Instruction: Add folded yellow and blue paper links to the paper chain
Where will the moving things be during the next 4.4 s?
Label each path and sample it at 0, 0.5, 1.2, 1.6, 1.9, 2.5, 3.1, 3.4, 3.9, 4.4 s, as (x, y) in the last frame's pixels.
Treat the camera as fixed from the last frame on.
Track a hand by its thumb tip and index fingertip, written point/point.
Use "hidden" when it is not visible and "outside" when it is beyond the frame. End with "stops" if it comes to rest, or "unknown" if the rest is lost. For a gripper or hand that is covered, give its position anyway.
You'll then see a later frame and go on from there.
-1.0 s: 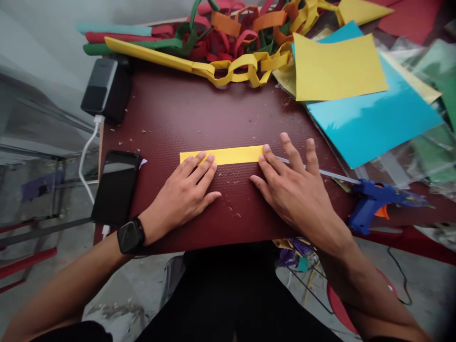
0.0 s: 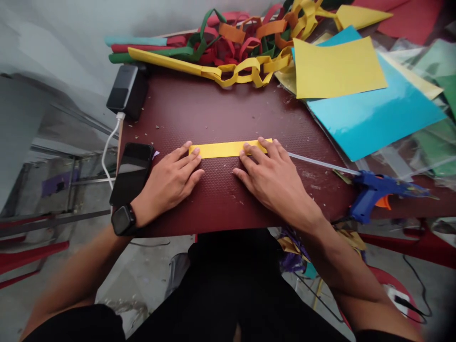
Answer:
folded yellow paper strip: (229, 149) (226, 149) (236, 149) (241, 148) (232, 147) stops
left hand: (201, 171)/(202, 157) (200, 170)/(198, 162) (212, 167)/(203, 164) (215, 154)/(212, 152) (217, 154)/(217, 152) (218, 153)/(221, 150) (218, 150)/(218, 150) (218, 152)/(218, 157) (211, 152)/(217, 152) (212, 162)/(221, 148)
right hand: (236, 168)/(240, 154) (216, 172)/(212, 155) (255, 163)/(255, 159) (266, 154)/(261, 150) (241, 155)/(236, 147) (237, 153)/(235, 149) (238, 153)/(236, 151) (234, 158)/(236, 157) (244, 150)/(246, 156) (248, 146)/(252, 156)

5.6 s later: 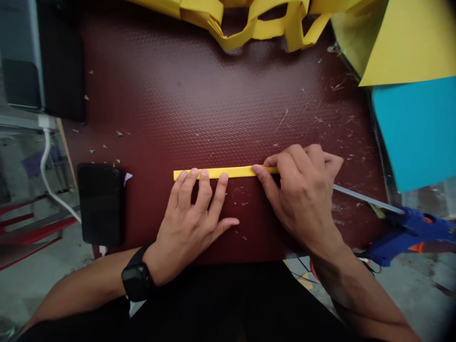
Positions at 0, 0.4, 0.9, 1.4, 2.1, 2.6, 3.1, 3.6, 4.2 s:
folded yellow paper strip: (234, 172) (235, 170) (237, 171) (236, 172) (233, 171) (232, 168) (228, 170) (222, 172) (225, 172)
left hand: (233, 216)/(223, 175) (235, 215)/(227, 174) (239, 213)/(231, 176) (240, 214)/(230, 177) (239, 211)/(231, 175) (235, 208)/(226, 173) (201, 203)/(187, 171) (193, 200)/(188, 171) (187, 197)/(184, 172)
right hand: (257, 164)/(264, 172) (259, 164)/(263, 164) (274, 165)/(274, 166) (283, 164)/(280, 169) (253, 187)/(243, 178) (248, 184)/(234, 164) (264, 189)/(269, 160) (218, 200)/(227, 164) (241, 197)/(241, 165)

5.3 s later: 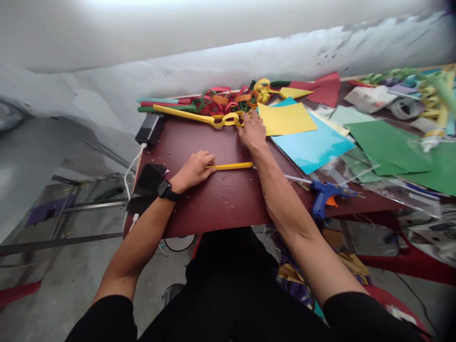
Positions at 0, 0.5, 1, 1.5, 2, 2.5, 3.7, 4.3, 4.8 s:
folded yellow paper strip: (227, 167) (213, 144) (193, 131) (201, 138) (192, 153) (207, 148) (206, 144) (210, 142) (215, 161)
yellow paper chain with handle: (217, 121) (219, 121) (208, 126) (213, 131) (211, 132) (207, 133) (203, 136) (206, 134) (209, 135)
left hand: (213, 168)/(213, 169) (198, 156)/(201, 153) (190, 145)/(189, 137) (199, 148)/(197, 142) (190, 160)/(185, 157) (211, 149)/(206, 149) (211, 145)/(206, 153) (202, 144)/(204, 142) (203, 165)/(210, 167)
right hand: (242, 128)/(241, 116) (243, 126)/(239, 118) (220, 127)/(213, 121) (226, 134)/(225, 133) (214, 134)/(223, 130) (199, 145)/(211, 136) (201, 152)/(207, 145) (204, 137)/(203, 135) (222, 170)/(217, 172)

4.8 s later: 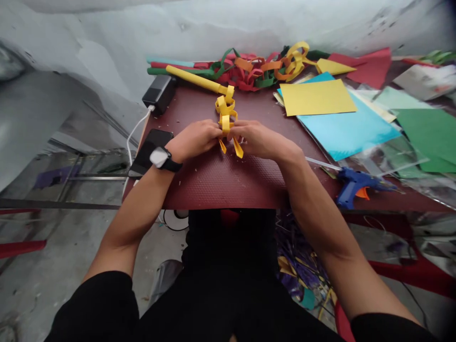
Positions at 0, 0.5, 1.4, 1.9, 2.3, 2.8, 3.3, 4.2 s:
folded yellow paper strip: (229, 135) (234, 155) (236, 155) (235, 153) stops
left hand: (215, 139)/(222, 143) (226, 152)/(229, 150) (229, 157)/(226, 159) (227, 153)/(225, 155) (227, 156)/(231, 154) (229, 150)/(234, 153) (225, 149)/(230, 152) (229, 151)/(232, 151)
right hand: (237, 146)/(230, 148) (237, 159)/(236, 159) (236, 158)/(239, 157) (236, 158)/(246, 158) (236, 156)/(242, 157) (231, 156)/(239, 155) (231, 153)/(230, 154) (238, 155)/(237, 154)

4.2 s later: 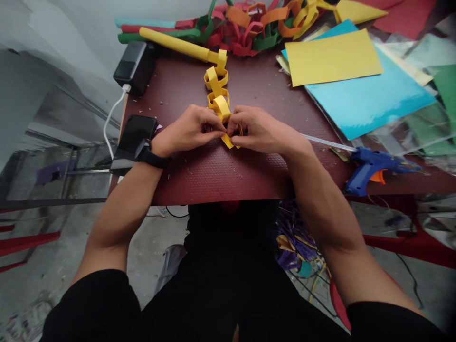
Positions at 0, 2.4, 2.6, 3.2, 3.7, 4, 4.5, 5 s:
folded yellow paper strip: (226, 136) (225, 117) (226, 117) (225, 115) (224, 119) (224, 119) (224, 122) (223, 123)
blue hot glue gun: (372, 163) (391, 133) (350, 124) (348, 73) (306, 98) (277, 104) (270, 117) (264, 124)
right hand: (232, 139)/(231, 139) (360, 158)/(420, 143) (331, 151)/(382, 129) (333, 110)/(385, 71) (285, 129)/(302, 95) (263, 128)/(270, 102) (255, 138)/(262, 116) (253, 145)/(253, 122)

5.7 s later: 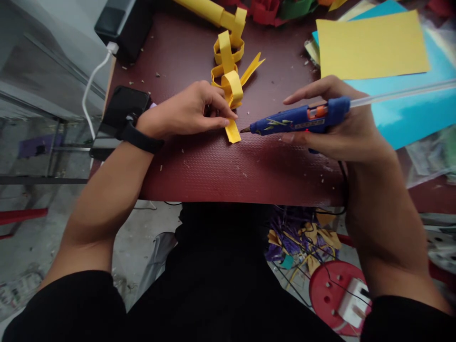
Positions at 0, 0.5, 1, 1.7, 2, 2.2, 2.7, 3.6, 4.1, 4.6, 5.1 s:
blue hot glue gun: (306, 117) (294, 119) (289, 124) (303, 120) (297, 126) (292, 126) (290, 132) (290, 121) (280, 129) (293, 125) (282, 133)
right hand: (276, 144)/(285, 109) (270, 144)/(277, 116) (267, 144)/(266, 121) (282, 140)/(279, 114) (276, 143)/(270, 115) (274, 142)/(265, 112) (274, 150)/(262, 125) (270, 138)/(262, 120) (261, 147)/(251, 120) (271, 145)/(261, 117) (265, 147)/(254, 127)

